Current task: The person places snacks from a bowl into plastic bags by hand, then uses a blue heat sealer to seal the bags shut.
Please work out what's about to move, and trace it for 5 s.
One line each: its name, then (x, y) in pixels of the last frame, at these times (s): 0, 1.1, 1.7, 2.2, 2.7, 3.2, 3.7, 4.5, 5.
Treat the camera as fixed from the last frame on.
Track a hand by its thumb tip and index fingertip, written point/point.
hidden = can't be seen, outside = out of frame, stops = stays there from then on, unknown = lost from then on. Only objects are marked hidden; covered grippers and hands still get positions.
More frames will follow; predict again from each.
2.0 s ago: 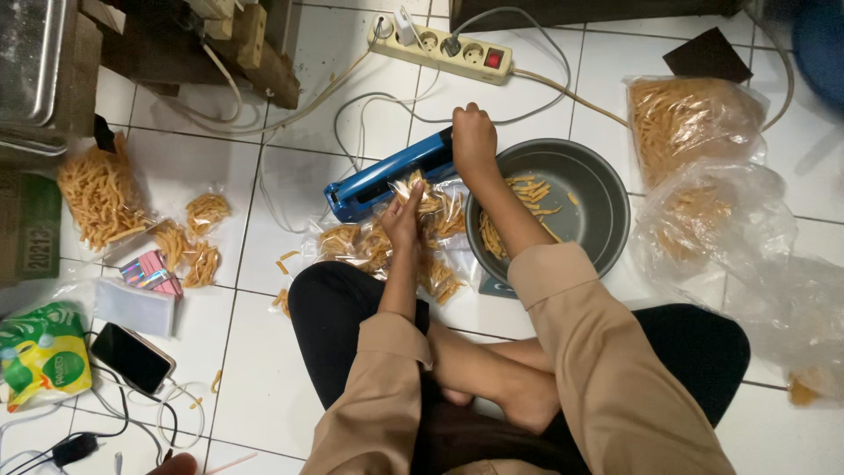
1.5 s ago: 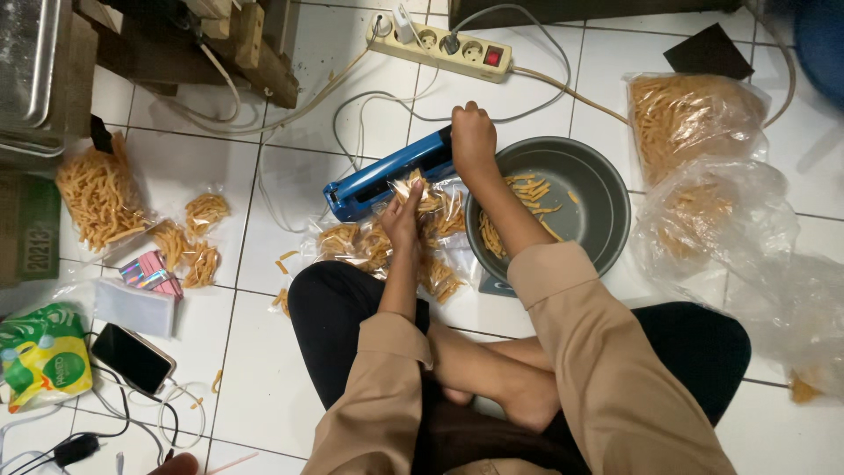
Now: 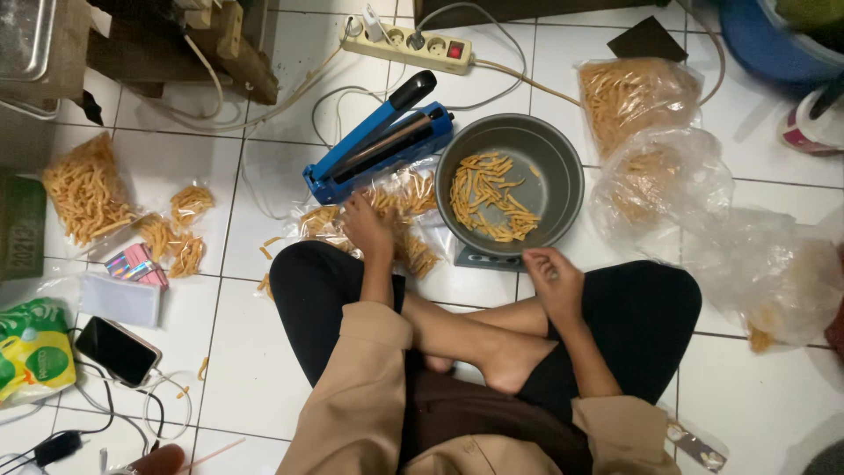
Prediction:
small clear plastic bag: hidden (434, 230) (443, 244) (477, 245) (466, 242) (485, 233) (480, 235) (464, 237) (477, 242)
left hand: (394, 211)/(360, 194) (441, 234)/(443, 219) (445, 241)/(449, 222) (458, 246)/(459, 224) (438, 226)/(437, 218) (415, 210)/(405, 203) (436, 216)/(444, 222) (472, 240)/(461, 214) (488, 256)/(491, 221)
right hand: (525, 258)/(528, 253) (446, 238)/(444, 228) (456, 262)/(447, 253) (510, 242)/(527, 231) (499, 250)/(502, 243) (523, 239)/(521, 241) (527, 241)/(523, 242) (487, 256)/(469, 238) (491, 259)/(483, 255)

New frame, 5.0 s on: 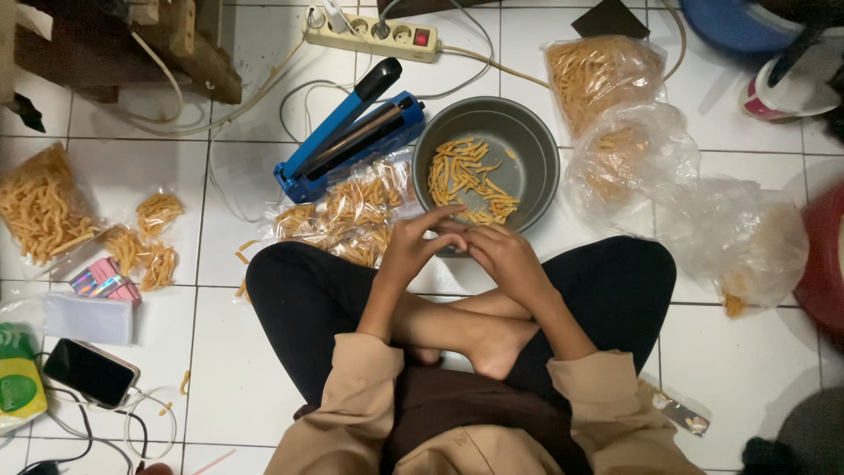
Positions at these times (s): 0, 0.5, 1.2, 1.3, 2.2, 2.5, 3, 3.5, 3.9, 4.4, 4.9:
small clear plastic bag: (454, 230) (457, 230) (448, 231) (448, 229) (447, 207) (431, 214) (421, 204) (430, 185) (445, 177) (454, 175) (453, 173)
handful of orange snack sticks: hidden hidden hidden hidden hidden hidden hidden (509, 183) (525, 162) (498, 162) (482, 159)
left hand: (466, 243)/(466, 207) (461, 238)/(467, 216) (420, 190)/(417, 169) (416, 191)/(410, 171) (457, 216)/(440, 184) (415, 201)/(410, 187) (398, 196)/(398, 182) (411, 177)/(399, 161) (431, 169)/(407, 155) (434, 171)/(410, 158) (434, 174)/(420, 160)
right hand: (469, 246)/(461, 243) (491, 240)/(471, 235) (463, 264)/(443, 263) (461, 264)/(446, 258) (456, 229)/(452, 225) (442, 234)/(439, 218) (489, 215)/(491, 189) (490, 188)/(497, 178) (504, 159)/(509, 152) (497, 168)/(489, 150) (474, 167)/(483, 142)

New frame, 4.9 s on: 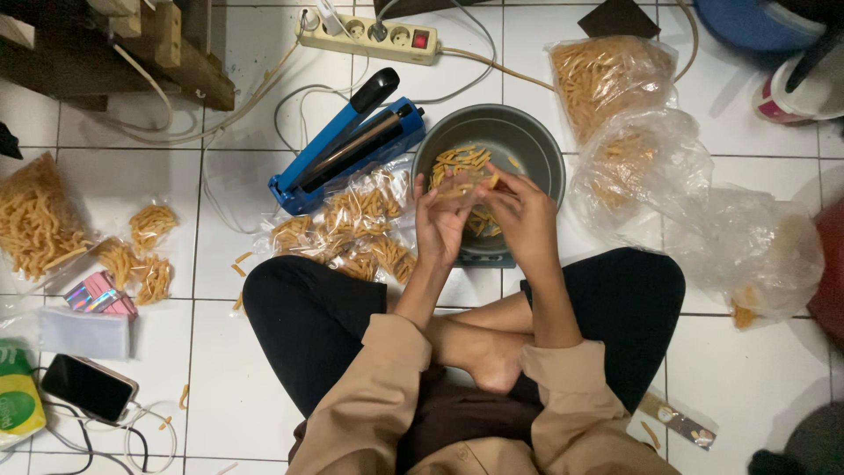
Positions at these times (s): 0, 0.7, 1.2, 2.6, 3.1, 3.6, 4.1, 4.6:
small clear plastic bag: (455, 193) (437, 200) (447, 202) (453, 208) (444, 209) (419, 189) (425, 190) (442, 202)
handful of orange snack sticks: hidden hidden hidden hidden hidden hidden (480, 200) (501, 159)
left hand: (435, 190)/(420, 175) (418, 198)/(393, 177) (430, 206)/(409, 180) (428, 218)/(407, 160) (445, 235)/(421, 181) (428, 213)/(386, 168) (432, 214)/(395, 169) (449, 224)/(419, 175)
right hand: (477, 191)/(486, 164) (477, 229)/(488, 197) (497, 213)/(499, 199) (476, 215)/(474, 195) (464, 196)/(456, 185) (445, 219)/(445, 194) (467, 212)/(467, 189) (483, 163)/(501, 140)

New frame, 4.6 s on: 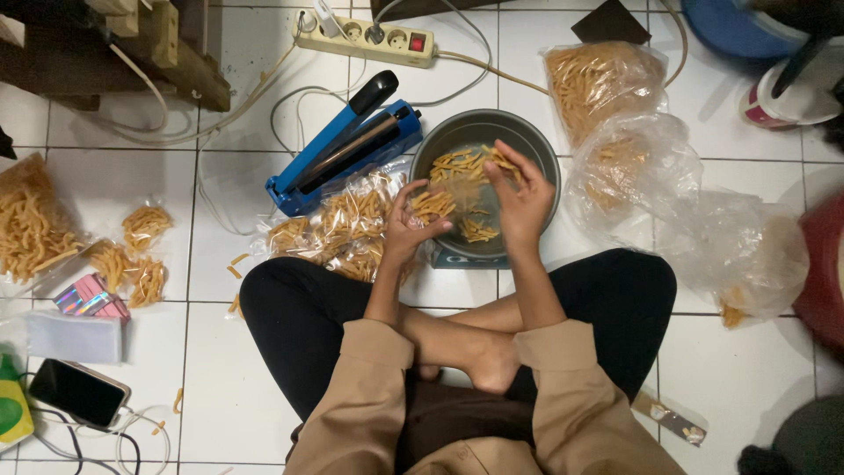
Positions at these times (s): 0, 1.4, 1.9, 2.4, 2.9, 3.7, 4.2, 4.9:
small clear plastic bag: (440, 203) (443, 206) (446, 205) (453, 214) (454, 217) stops
left hand: (447, 225)/(417, 177) (445, 220)/(403, 166) (437, 216)/(429, 187) (432, 207)/(440, 191) (434, 202)/(451, 201) (428, 202)/(453, 195) stops
right hand: (482, 164)/(501, 142) (478, 204)/(472, 180) (473, 196)/(478, 183) (495, 189)/(493, 178) (483, 201)/(492, 181) (485, 207)/(480, 203) (476, 221)/(476, 215) (480, 216)/(477, 206)

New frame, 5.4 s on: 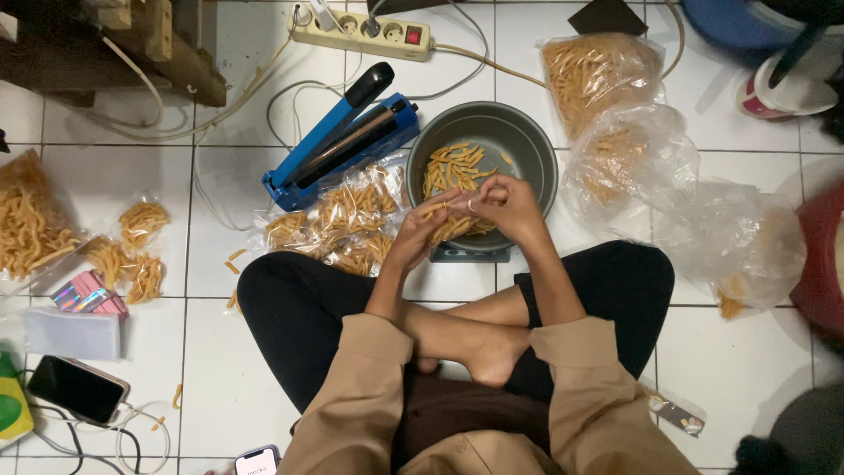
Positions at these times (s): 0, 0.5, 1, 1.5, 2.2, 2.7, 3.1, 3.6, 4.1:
small clear plastic bag: (451, 215) (440, 208) (447, 205) (457, 213) (459, 210) (460, 215) (456, 214) (443, 198) (445, 197)
left hand: (446, 208)/(456, 188) (444, 223)/(439, 182) (449, 219)/(446, 188) (466, 241)/(460, 205) (456, 214)/(457, 196) (448, 207)/(458, 197) (475, 240)/(455, 187) (462, 215)/(434, 185) (463, 221)/(436, 184)
right hand: (463, 210)/(473, 197) (471, 221)/(469, 199) (476, 209)/(483, 200) (479, 195)/(478, 193) (477, 207)/(479, 201) (473, 208)/(478, 196) (467, 213)/(473, 197) (468, 228)/(481, 205) (479, 226)/(485, 227)

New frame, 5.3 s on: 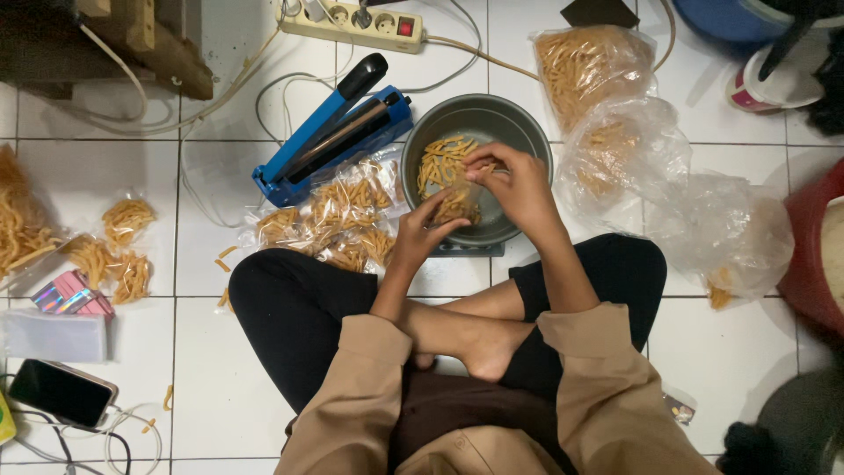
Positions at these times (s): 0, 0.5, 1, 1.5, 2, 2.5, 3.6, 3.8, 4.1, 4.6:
small clear plastic bag: (455, 198) (457, 198) (439, 185) (444, 194) (455, 199) (455, 200) (464, 226) (463, 218) (464, 222) (404, 195)
handful of orange snack sticks: hidden hidden hidden (488, 179) (480, 171) (465, 184) hidden hidden hidden hidden
left hand: (470, 222)/(454, 185) (468, 221)/(453, 187) (451, 211)/(430, 181) (439, 197)/(434, 182) (458, 210)/(452, 190) (455, 211)/(450, 188) (464, 215)/(461, 202) (450, 200)/(448, 192) (460, 206)/(453, 187) (382, 170)/(387, 167)
right hand: (465, 175)/(462, 158) (476, 175)/(469, 156) (460, 212)/(467, 201) (493, 185)/(490, 180) (484, 178)/(486, 165) (473, 191)/(475, 191) (467, 208)/(468, 201) (478, 210)/(483, 190) (481, 203)/(477, 202) (406, 162)/(411, 161)

